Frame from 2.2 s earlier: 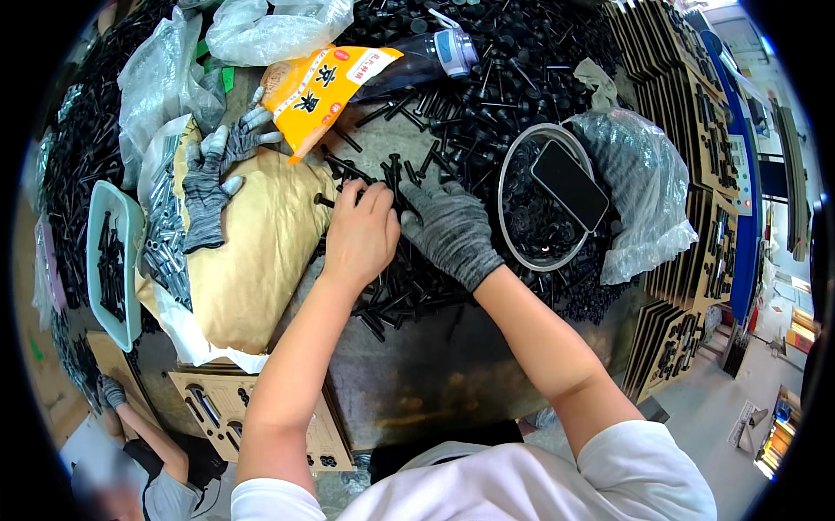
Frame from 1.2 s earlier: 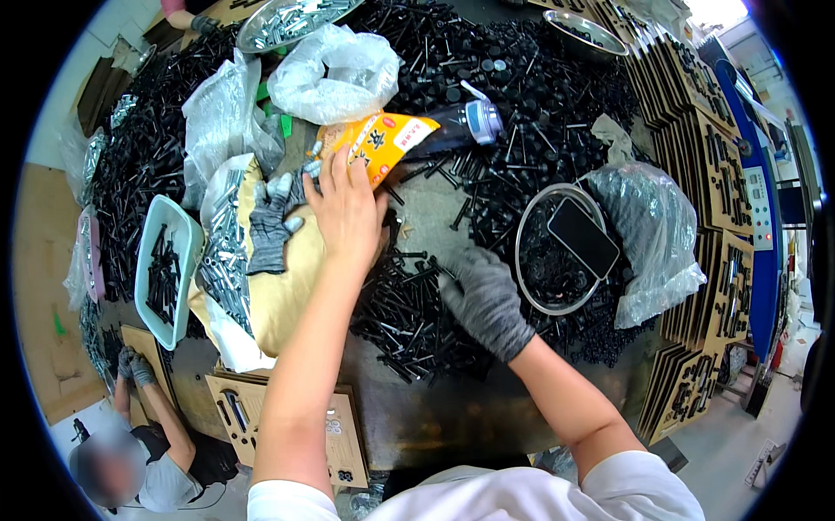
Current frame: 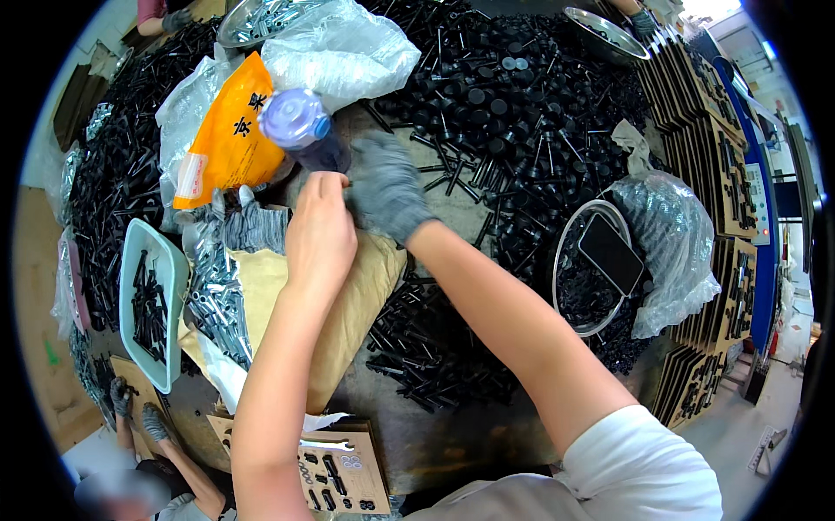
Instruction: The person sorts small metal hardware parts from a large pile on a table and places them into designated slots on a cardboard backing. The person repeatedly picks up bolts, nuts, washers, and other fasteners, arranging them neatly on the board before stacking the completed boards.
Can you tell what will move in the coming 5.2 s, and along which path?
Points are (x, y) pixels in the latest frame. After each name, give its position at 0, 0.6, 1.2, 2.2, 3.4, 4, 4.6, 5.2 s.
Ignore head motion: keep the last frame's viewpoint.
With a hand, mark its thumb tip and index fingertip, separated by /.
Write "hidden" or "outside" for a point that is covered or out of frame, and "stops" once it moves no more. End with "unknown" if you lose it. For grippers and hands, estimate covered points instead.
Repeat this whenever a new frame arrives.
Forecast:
bunch of black bolts: (431, 349) (431, 349) (431, 349) (431, 349) (431, 349) (431, 349) (431, 349) (450, 346)
left hand: (334, 207)/(341, 186) (414, 176)/(413, 153) (460, 167)/(462, 148) (461, 195)/(454, 187) (419, 376)/(414, 362) (410, 348)/(410, 336) (395, 139)/(393, 130) (422, 269)/(421, 243)
right hand: (351, 170)/(357, 147) (435, 193)/(440, 182) (484, 176)/(496, 153) (481, 169)/(501, 159) (462, 266)/(462, 255) (450, 161)/(462, 145) (471, 201)/(481, 196) (445, 263)/(446, 247)

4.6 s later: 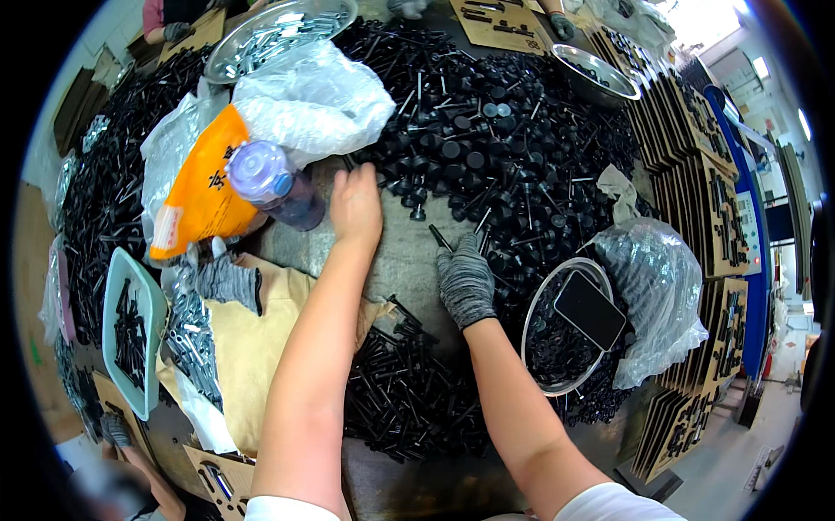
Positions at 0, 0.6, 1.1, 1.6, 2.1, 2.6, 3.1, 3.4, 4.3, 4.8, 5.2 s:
bunch of black bolts: (411, 388) (419, 401) (410, 413) (394, 430) (409, 413) stops
left hand: (368, 190)/(367, 180) (390, 325)/(389, 300) (397, 365)/(401, 344) (382, 393)/(384, 370) (463, 378)/(473, 350) (455, 376)/(458, 361) (442, 362)/(435, 354) (437, 379)/(436, 366) (391, 466)/(373, 455) (391, 452)/(373, 441) (390, 456)/(371, 438)
right hand: (444, 253)/(456, 248) (415, 318)/(416, 301) (405, 356)/(405, 346) (405, 416)/(396, 391) (472, 384)/(478, 359) (476, 433)/(473, 408) (459, 353)/(463, 324) (459, 359)/(461, 334) (433, 453)/(426, 457) (430, 447)/(423, 447) (520, 417)/(510, 412)

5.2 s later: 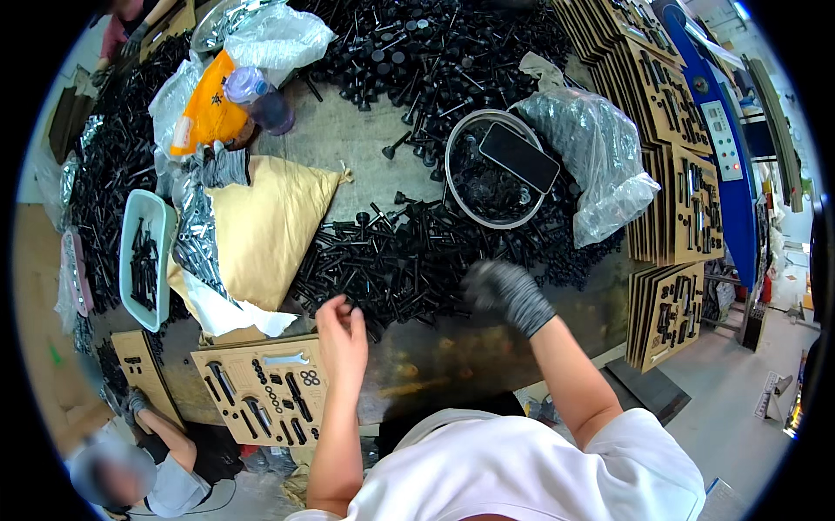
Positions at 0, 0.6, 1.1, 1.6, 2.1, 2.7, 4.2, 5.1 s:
metal bowl holding small parts and a phone: (496, 169) (475, 172) (349, 165) (366, 164) stops
left hand: (359, 308)/(343, 294) (434, 205)/(421, 191) (327, 207)/(312, 199) (463, 143)/(451, 116) (463, 150)/(449, 135) (484, 220)/(475, 201) (449, 352)/(436, 344) (431, 387)/(423, 381)
right hand: (479, 271)/(471, 269) (502, 226)/(501, 216) (389, 196)/(387, 189) (473, 104)/(481, 84) (465, 141)/(465, 119) (492, 211)/(491, 193) (535, 331)/(536, 325) (534, 335)/(535, 329)

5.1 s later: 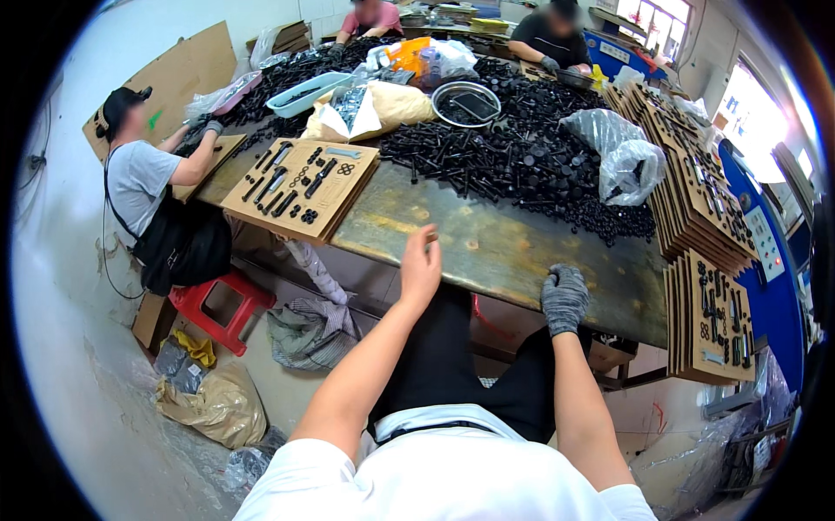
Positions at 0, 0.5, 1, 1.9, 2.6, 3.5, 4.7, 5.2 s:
cardboard hardware board with wrench: (300, 188) (300, 188) (301, 195) (330, 227) (458, 265) (520, 274) stops
left hand: (428, 245)/(425, 235) (242, 238)/(247, 236) (239, 236)/(235, 229) (262, 273)/(251, 260) (388, 318)/(370, 306) (490, 211)/(485, 218) (517, 206)/(516, 202) (501, 212)/(504, 211)
right hand: (553, 277)/(555, 271) (411, 280)/(405, 281) (317, 258)/(305, 267) (360, 307)/(362, 320) (523, 355)/(518, 371) (628, 274)/(627, 275) (550, 208)/(547, 196) (605, 209)/(606, 210)

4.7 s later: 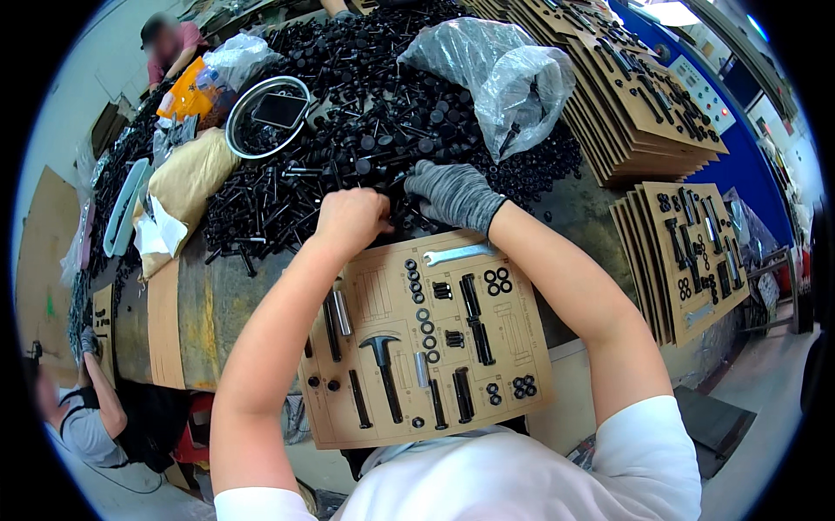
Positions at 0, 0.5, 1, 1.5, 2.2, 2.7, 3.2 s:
left hand: (382, 226)/(379, 218) (367, 244)/(371, 238) (443, 161)/(430, 155) (364, 221)/(355, 217) (505, 180)/(493, 166) (389, 389)/(421, 368) (391, 391)/(413, 369)
right hand: (427, 202)/(417, 185) (506, 168)/(508, 169) (494, 153)/(482, 158) (540, 173)/(544, 159) (522, 167)/(514, 166) (552, 209)/(545, 195) (500, 257)/(488, 250)

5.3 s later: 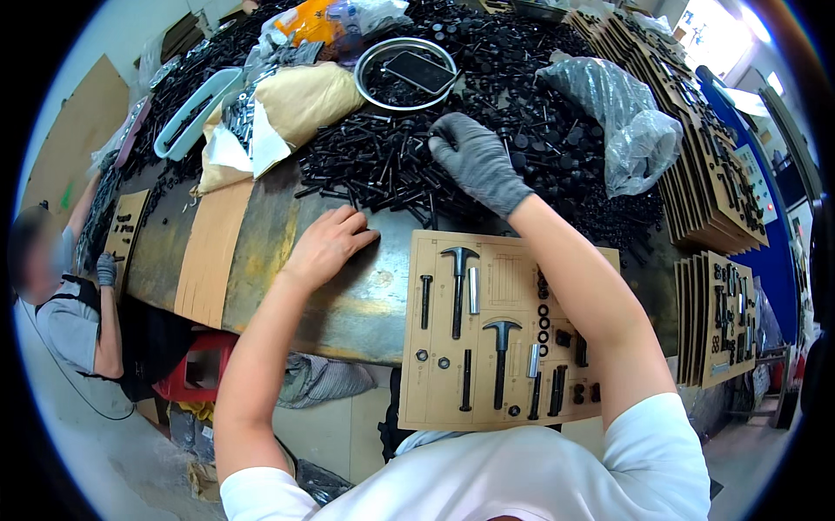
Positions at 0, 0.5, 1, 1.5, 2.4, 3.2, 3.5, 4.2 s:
black hex bolt: hidden (484, 244) (495, 258) (505, 271) (506, 281) stops
black hex bolt: hidden (514, 263) (522, 254) (525, 281) (517, 281) (526, 280) stops
black knob-head bolt: hidden hidden hidden hidden hidden hidden (602, 263) (604, 334)
black knob-head bolt: hidden hidden hidden hidden hidden hidden (632, 316) (604, 355)
left hand: (354, 243)/(372, 230) (461, 266)/(456, 256) (508, 279)/(501, 264) (497, 306)/(504, 289) (496, 303)/(508, 241) (514, 166)/(519, 153) (588, 247)/(599, 232) (594, 325)/(606, 307)
right hand: (434, 141)/(442, 129) (521, 237)/(526, 234) (524, 250)/(519, 237) (524, 274)/(508, 270) (514, 260)/(506, 229) (547, 203)/(545, 189) (629, 340)/(633, 328) (607, 372)/(610, 357)

